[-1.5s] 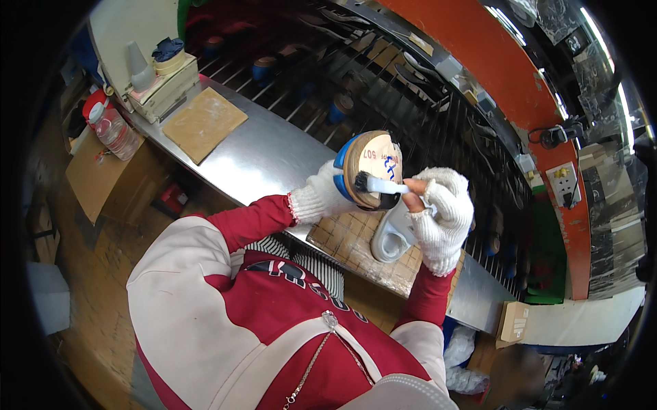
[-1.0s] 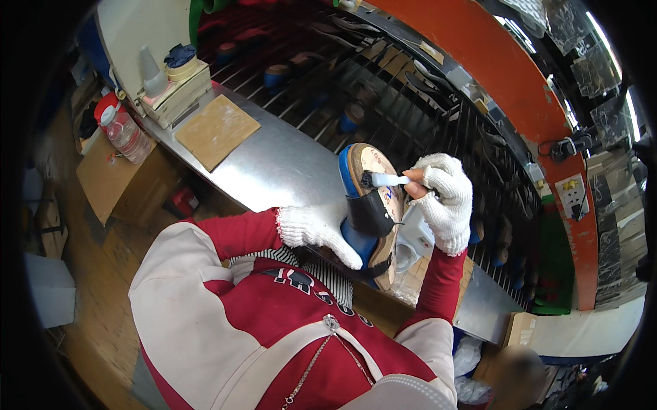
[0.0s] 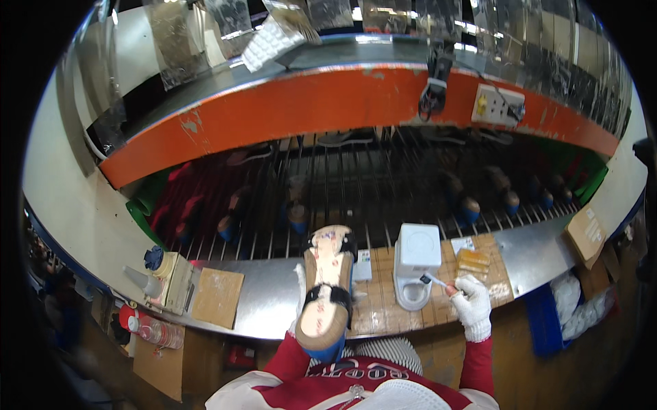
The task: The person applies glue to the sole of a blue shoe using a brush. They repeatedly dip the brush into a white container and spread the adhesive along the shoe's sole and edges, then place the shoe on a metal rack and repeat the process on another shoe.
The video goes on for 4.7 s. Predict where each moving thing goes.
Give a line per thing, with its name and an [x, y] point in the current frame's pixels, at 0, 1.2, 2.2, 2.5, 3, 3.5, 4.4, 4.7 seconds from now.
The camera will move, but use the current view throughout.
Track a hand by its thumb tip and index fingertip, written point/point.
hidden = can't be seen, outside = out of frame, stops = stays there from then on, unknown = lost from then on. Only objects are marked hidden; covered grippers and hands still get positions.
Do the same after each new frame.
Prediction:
light blue glue brush: [438, 283] [420, 291] [383, 249] [389, 269] [391, 267] [391, 290] [383, 311] [386, 319]
black-strapped sandal on blue last: [327, 292] [354, 304] [360, 303] [360, 304] [359, 305] [356, 304] stops
left hand: [300, 268]/[337, 264] [329, 278]/[354, 278] [364, 306]/[356, 282] [356, 293]/[358, 279] [351, 286]/[359, 278] [348, 282]/[354, 279] [346, 279]/[343, 273] [345, 277]/[346, 272]
right hand: [447, 291]/[450, 288] [432, 299]/[431, 294] [394, 260]/[399, 250] [398, 278]/[400, 269] [404, 277]/[407, 268] [402, 298]/[404, 290] [400, 313]/[399, 306] [402, 319]/[402, 311]

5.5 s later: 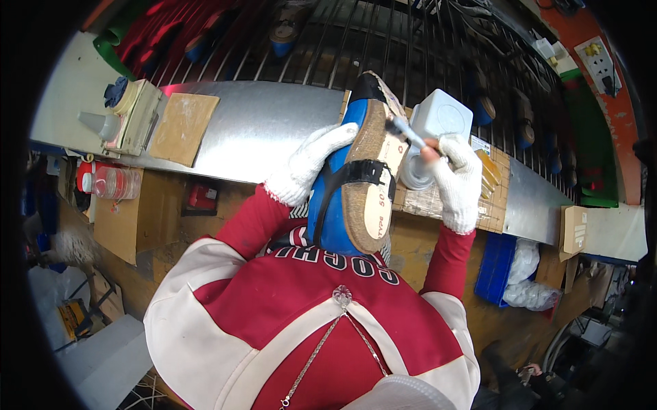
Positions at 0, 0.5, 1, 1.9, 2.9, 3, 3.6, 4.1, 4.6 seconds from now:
light blue glue brush: [413, 136] [400, 181] [389, 186] [408, 177] [366, 166] [383, 135] [402, 85] [412, 96] [410, 73]
black-strapped sandal on blue last: [362, 166] [347, 154] [341, 151] [351, 153] [325, 174] [326, 166] [338, 139] [354, 79] [387, 60]
left hand: [350, 127]/[368, 130] [339, 121]/[342, 118] [341, 127]/[334, 118] [346, 104]/[363, 120] [319, 152]/[355, 168] [311, 130]/[345, 143] [313, 100]/[352, 111] [325, 69]/[356, 81] [355, 52]/[379, 71]
right hand: [422, 155]/[425, 146] [406, 192]/[406, 186] [402, 199]/[408, 190] [413, 189]/[417, 171] [389, 160]/[390, 147] [404, 150]/[409, 142] [417, 109]/[420, 104] [364, 113]/[387, 110] [365, 81]/[392, 87]

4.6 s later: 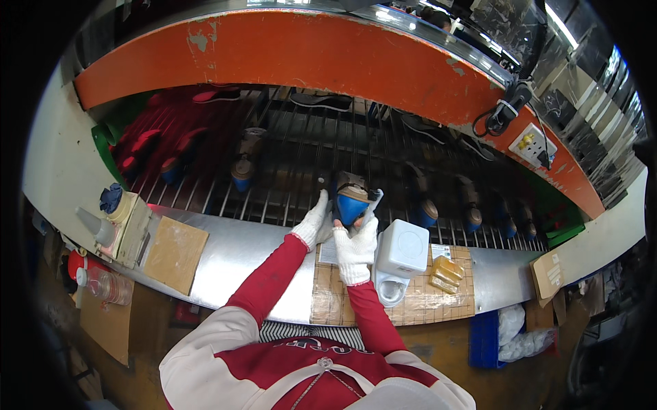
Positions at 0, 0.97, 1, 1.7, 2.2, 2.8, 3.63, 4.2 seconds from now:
light blue glue brush: [373, 207] [428, 194] [428, 193] [459, 180] [422, 292] [401, 291] [404, 287] [385, 259]
black-strapped sandal on blue last: [352, 199] [335, 177] stops
black-strapped sandal on blue last: [423, 201] [418, 194] [418, 193] [409, 199] [298, 270] [230, 264] [329, 286] [346, 284]
left hand: [324, 188]/[345, 200] [325, 211]/[352, 222] [325, 211]/[352, 221] [330, 216]/[360, 224] [274, 287]/[306, 261] [273, 276]/[243, 246] [333, 274]/[332, 266] [342, 285]/[352, 286]
right hand: [335, 220]/[359, 222] [417, 206]/[433, 202] [415, 209]/[432, 203] [443, 193]/[433, 187] [420, 298]/[418, 298] [412, 305]/[416, 302] [414, 301]/[419, 299] [393, 278]/[398, 269]

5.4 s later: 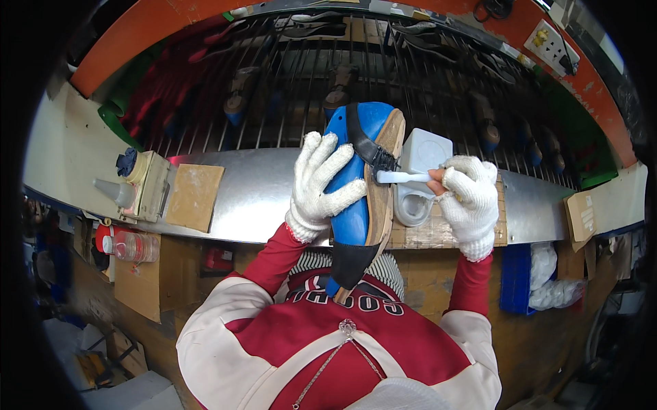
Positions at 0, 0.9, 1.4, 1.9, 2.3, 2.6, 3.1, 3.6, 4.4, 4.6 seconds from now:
light blue glue brush: [407, 177] [393, 218] [393, 180] [392, 174] [390, 197] [388, 211] [389, 206] [384, 186] [396, 219] [396, 209]
black-strapped sandal on blue last: [362, 195] [353, 186] [351, 188] [349, 182] [348, 186] [347, 177] [340, 163] [334, 163] [347, 160] [349, 161]
left hand: [354, 191]/[366, 186] [346, 181]/[348, 177] [344, 187]/[354, 185] [343, 178]/[351, 176] [344, 172]/[347, 166] [343, 164]/[342, 153] [340, 153]/[325, 136] [338, 154]/[320, 134] [337, 146]/[329, 121] [338, 147]/[332, 124]
right hand: [431, 187]/[435, 175] [406, 236]/[405, 229] [411, 202]/[417, 190] [413, 192]/[418, 176] [405, 211]/[410, 200] [402, 226]/[409, 215] [400, 225]/[397, 219] [399, 206]/[404, 198] [404, 234]/[408, 226] [406, 227]/[410, 219]

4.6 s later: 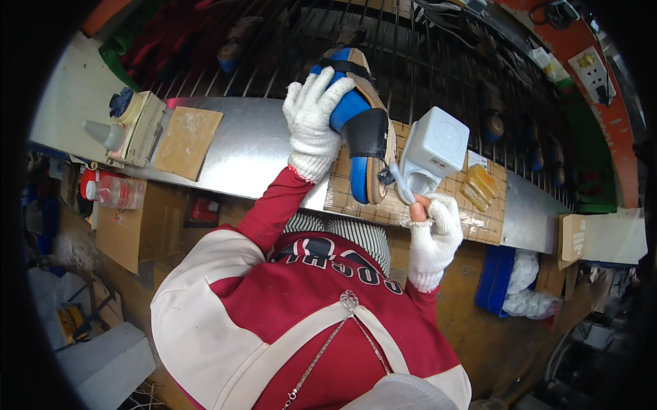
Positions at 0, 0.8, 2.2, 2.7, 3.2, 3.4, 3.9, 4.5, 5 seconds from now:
light blue glue brush: [402, 184] [404, 160] [403, 156] [433, 197] [431, 201] [428, 192] [404, 153] [409, 145] [419, 142]
black-strapped sandal on blue last: [361, 125] [375, 129] [374, 193] [324, 165] [298, 160] [331, 164] [368, 174] [363, 174] [372, 170]
left hand: [351, 109]/[351, 82] [367, 126]/[364, 88] [364, 242]/[388, 209] [280, 118]/[329, 130] [284, 138]/[325, 143] [292, 126]/[342, 135] [357, 162]/[374, 150] [358, 150]/[375, 150] [356, 125]/[380, 140]
right hand: [410, 205]/[415, 199] [410, 177]/[421, 165] [416, 166]/[419, 154] [443, 215]/[448, 213] [443, 211]/[444, 213] [439, 204]/[439, 206] [415, 176]/[424, 168] [419, 159]/[427, 151] [424, 166]/[430, 159]

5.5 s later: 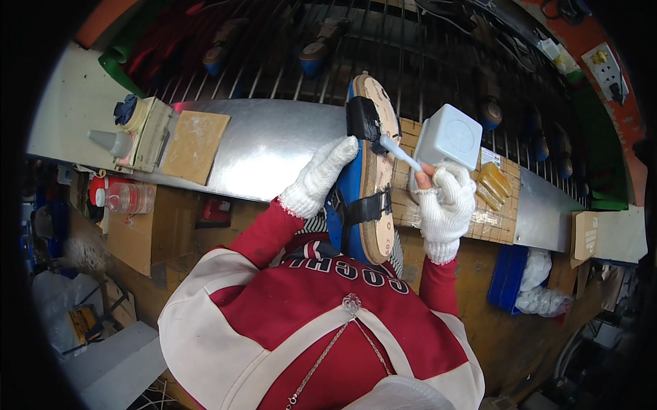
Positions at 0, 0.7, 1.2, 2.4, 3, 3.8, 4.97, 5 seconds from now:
light blue glue brush: [402, 155] [398, 188] [407, 200] [392, 191] [402, 174] [367, 186] [460, 168] [465, 169]
black-strapped sandal on blue last: [366, 172] [362, 165] [365, 163] [342, 159] [357, 165] [337, 212] [343, 114] [345, 112]
left hand: [351, 138]/[370, 139] [347, 126]/[365, 131] [354, 119]/[373, 126] [326, 123]/[338, 120] [344, 114]/[371, 134] [338, 174]/[401, 181] [345, 110]/[371, 122] [344, 104]/[373, 120]
right hand: [414, 176]/[423, 169] [408, 201]/[416, 190] [414, 205]/[421, 193] [407, 203]/[413, 192] [410, 185]/[415, 168] [390, 182]/[389, 167] [449, 187]/[448, 181] [459, 188]/[456, 184]

